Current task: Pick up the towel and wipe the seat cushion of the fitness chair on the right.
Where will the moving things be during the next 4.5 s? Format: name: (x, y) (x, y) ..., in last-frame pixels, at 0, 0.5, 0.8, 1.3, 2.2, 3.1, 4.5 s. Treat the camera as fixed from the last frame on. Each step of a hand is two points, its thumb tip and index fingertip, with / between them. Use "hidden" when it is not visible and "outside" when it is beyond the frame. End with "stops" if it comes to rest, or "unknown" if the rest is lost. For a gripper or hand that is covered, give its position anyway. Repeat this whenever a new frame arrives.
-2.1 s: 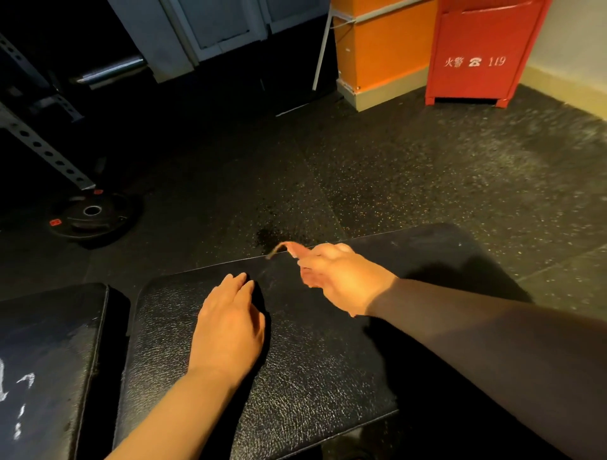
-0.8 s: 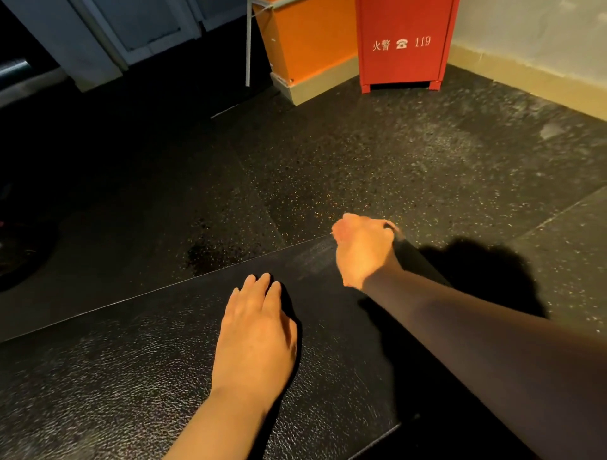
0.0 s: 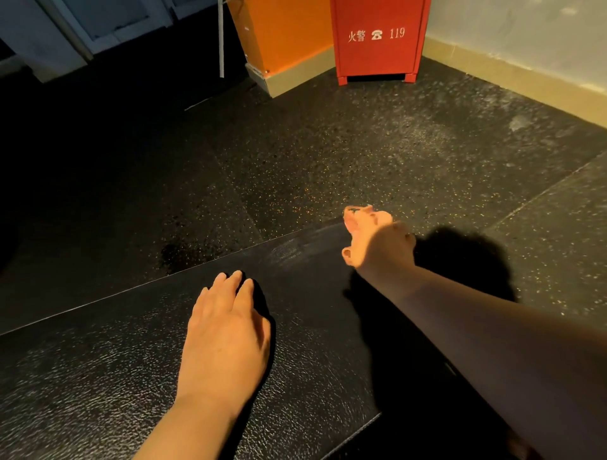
small pinkish-orange towel: (354, 227) (337, 237) (253, 274) (223, 290) (170, 279) (120, 275) (281, 228)
left hand: (257, 315)/(245, 283) (256, 316)/(245, 284) (249, 281)/(260, 255) (205, 283)/(198, 276) (85, 351)/(101, 316) (78, 354)/(72, 313) (225, 282)/(224, 252)
right hand: (347, 250)/(351, 223) (325, 262)/(319, 238) (258, 276)/(253, 259) (284, 272)/(275, 254) (168, 284)/(156, 283) (122, 285)/(114, 263) (295, 235)/(281, 231)

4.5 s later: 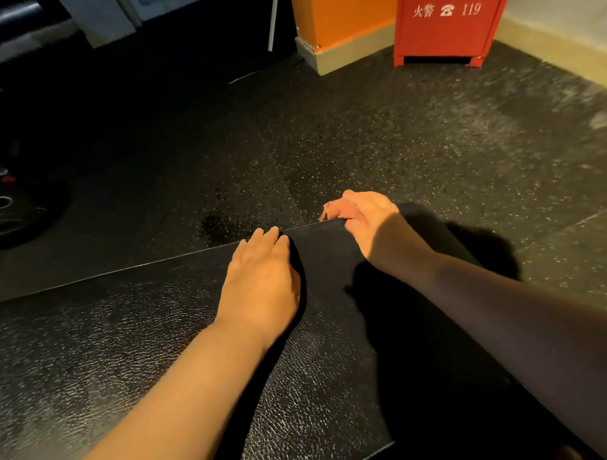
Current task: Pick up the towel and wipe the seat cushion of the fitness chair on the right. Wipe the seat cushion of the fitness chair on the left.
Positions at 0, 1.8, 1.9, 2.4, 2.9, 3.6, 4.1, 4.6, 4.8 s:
small pinkish-orange towel: (341, 210) (343, 243) (264, 254) (195, 298) (201, 274) (170, 297) (97, 362) outside outside
left hand: (286, 258)/(284, 228) (217, 367)/(225, 316) (186, 377)/(197, 324) (136, 405)/(152, 345) (135, 395)/(150, 335) outside outside outside outside
right hand: (356, 218)/(340, 212) (351, 267)/(338, 251) (274, 282)/(267, 271) (213, 325)/(187, 314) (216, 289)/(192, 283) (171, 323)/(186, 283) (84, 396)/(106, 342) outside outside

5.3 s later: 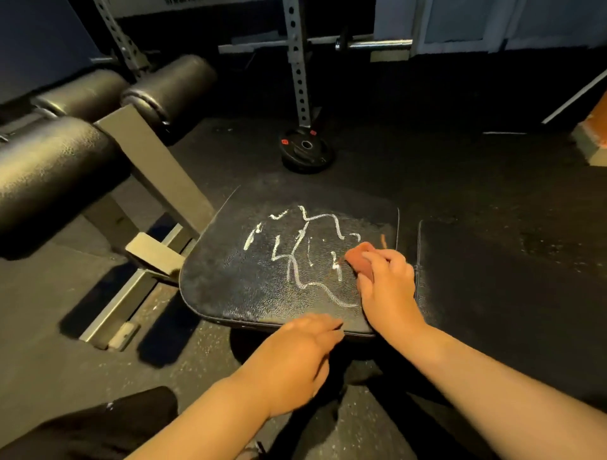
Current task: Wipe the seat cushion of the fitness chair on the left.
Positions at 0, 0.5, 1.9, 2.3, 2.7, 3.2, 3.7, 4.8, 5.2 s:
small pinkish-orange towel: (361, 260) (327, 278) (356, 259) (333, 262) (313, 266) (335, 262) (313, 274) (338, 258) (339, 252)
left hand: (324, 356)/(347, 326) (304, 327)/(317, 317) (289, 325)/(302, 305) (292, 323)/(302, 303) (283, 318)/(293, 294) (304, 332)/(304, 294) (296, 379)/(297, 331) (292, 334)/(300, 296) (293, 322)/(300, 296)
right hand: (365, 280)/(365, 256) (333, 300)/(326, 272) (373, 285)/(357, 260) (356, 289)/(332, 259) (337, 287)/(313, 262) (342, 290)/(329, 257) (321, 304)/(304, 270) (351, 287)/(331, 262) (343, 278)/(332, 250)

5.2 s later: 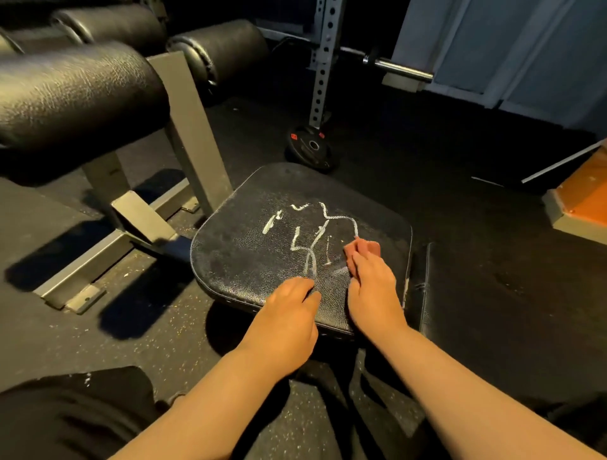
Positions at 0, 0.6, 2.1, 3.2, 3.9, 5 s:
small pinkish-orange towel: (359, 254) (338, 268) (353, 277) (383, 263) (388, 260) (382, 245)
left hand: (310, 314)/(318, 290) (312, 310)/(323, 281) (360, 299)/(359, 266) (384, 280)/(381, 264) (389, 263)/(385, 258) (388, 250)/(384, 254)
right hand: (359, 280)/(352, 252) (354, 289)/(335, 266) (370, 280)/(361, 252) (396, 273)/(392, 249) (391, 266)/(388, 249) (395, 273)/(389, 249)

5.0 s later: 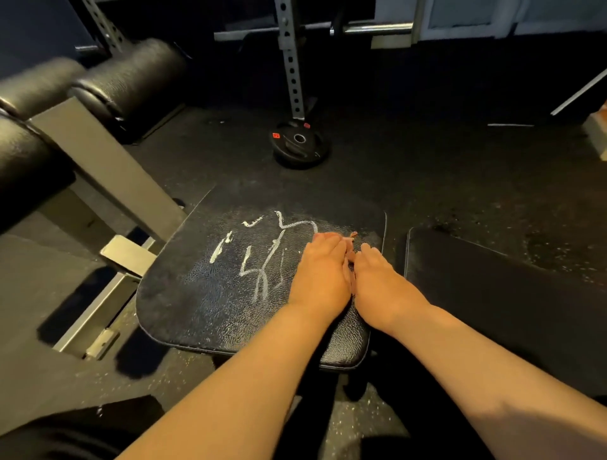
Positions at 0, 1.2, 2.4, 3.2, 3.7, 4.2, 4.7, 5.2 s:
small pinkish-orange towel: (341, 248) (307, 280) (256, 298) (255, 300) (270, 273) (263, 265) (243, 285) (263, 266)
left hand: (345, 254)/(348, 257) (300, 285)/(313, 293) (222, 317)/(238, 295) (223, 325)/(237, 295) (230, 317)/(233, 312) (235, 313)/(236, 280) (230, 311)/(231, 295) (230, 307)/(231, 290)
right hand: (362, 278)/(354, 250) (309, 302)/(300, 289) (255, 303)/(255, 286) (263, 309)/(256, 287) (294, 287)/(271, 286) (281, 285)/(262, 286) (263, 297)/(241, 297) (278, 276)/(266, 280)

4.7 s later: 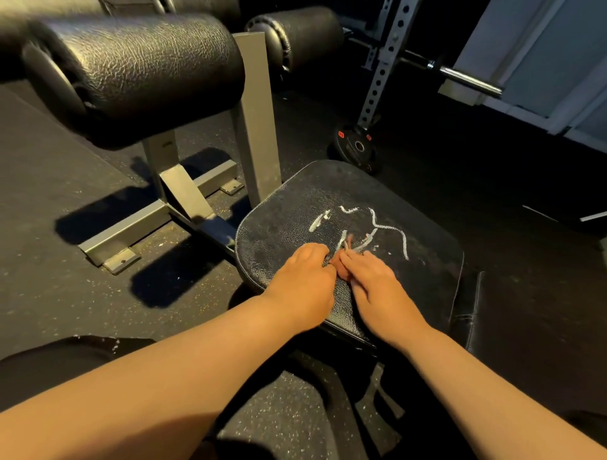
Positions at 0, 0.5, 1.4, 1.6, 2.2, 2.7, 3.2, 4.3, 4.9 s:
small pinkish-orange towel: (342, 264) (359, 253) (361, 240) (347, 249) (357, 234) (334, 236) (356, 242) (362, 256) (423, 251)
left hand: (329, 282)/(325, 268) (331, 278)/(327, 264) (327, 272)/(327, 259) (326, 271)/(326, 260) (326, 274)/(329, 252) (324, 266)/(328, 250) (320, 262)/(324, 251) (332, 273)/(338, 257) (350, 281)/(355, 259)
right hand: (358, 281)/(338, 274) (370, 267)/(360, 267) (364, 253)/(359, 236) (360, 262)/(342, 258) (362, 253)/(346, 246) (341, 257)/(320, 248) (369, 256)/(351, 253) (375, 276)/(351, 257) (431, 273)/(412, 254)

